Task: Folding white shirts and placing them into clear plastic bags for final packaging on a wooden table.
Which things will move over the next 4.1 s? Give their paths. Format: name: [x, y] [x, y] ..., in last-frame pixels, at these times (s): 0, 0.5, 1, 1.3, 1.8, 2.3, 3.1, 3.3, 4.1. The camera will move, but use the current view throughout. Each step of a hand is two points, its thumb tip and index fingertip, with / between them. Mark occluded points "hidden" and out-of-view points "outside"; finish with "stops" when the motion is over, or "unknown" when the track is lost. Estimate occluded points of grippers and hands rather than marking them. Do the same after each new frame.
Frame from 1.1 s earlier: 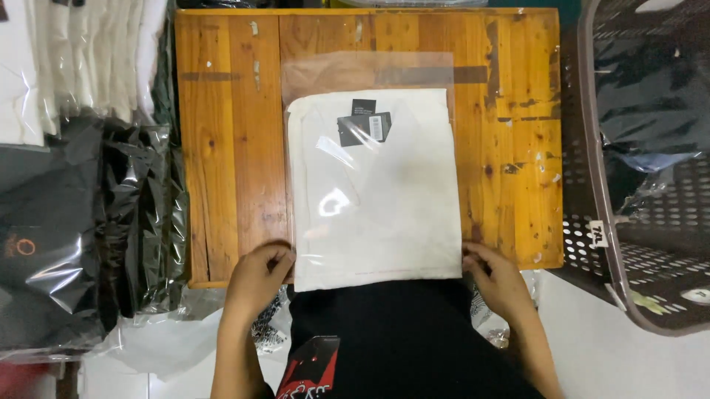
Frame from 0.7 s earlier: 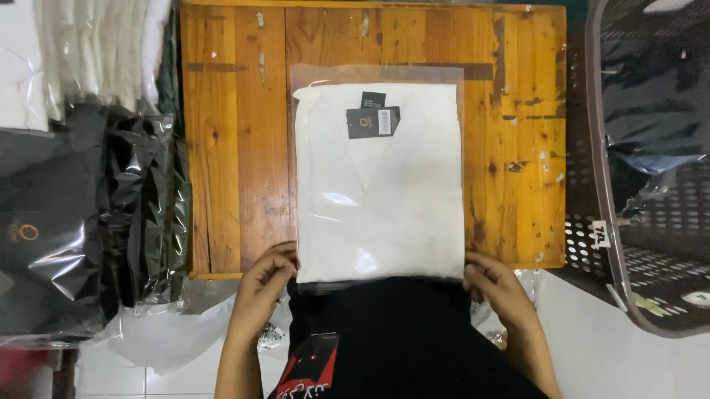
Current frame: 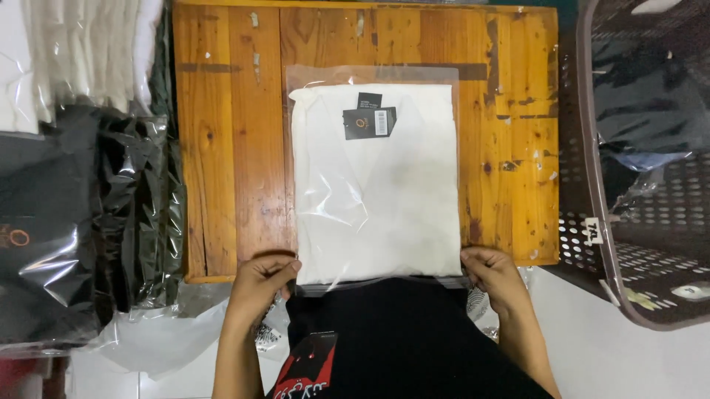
folded white shirt in clear plastic bag: [377, 183] [375, 102] [369, 95] [369, 123] [370, 145] [372, 162] [371, 160] [372, 155] [378, 161]
left hand: [299, 260]/[300, 256] [295, 200]/[297, 201] [290, 194]/[292, 194] [313, 200]/[300, 182] [367, 208]/[343, 160] [367, 157]/[342, 107] [369, 144]/[341, 94] [361, 111]/[337, 64] [323, 183]/[303, 172]
right hand: [462, 254]/[457, 251] [471, 187]/[466, 189] [474, 174]/[470, 180] [453, 175]/[475, 147] [387, 203]/[404, 153] [369, 149]/[382, 99] [372, 139]/[385, 89] [379, 101]/[391, 56] [358, 292]/[351, 227]

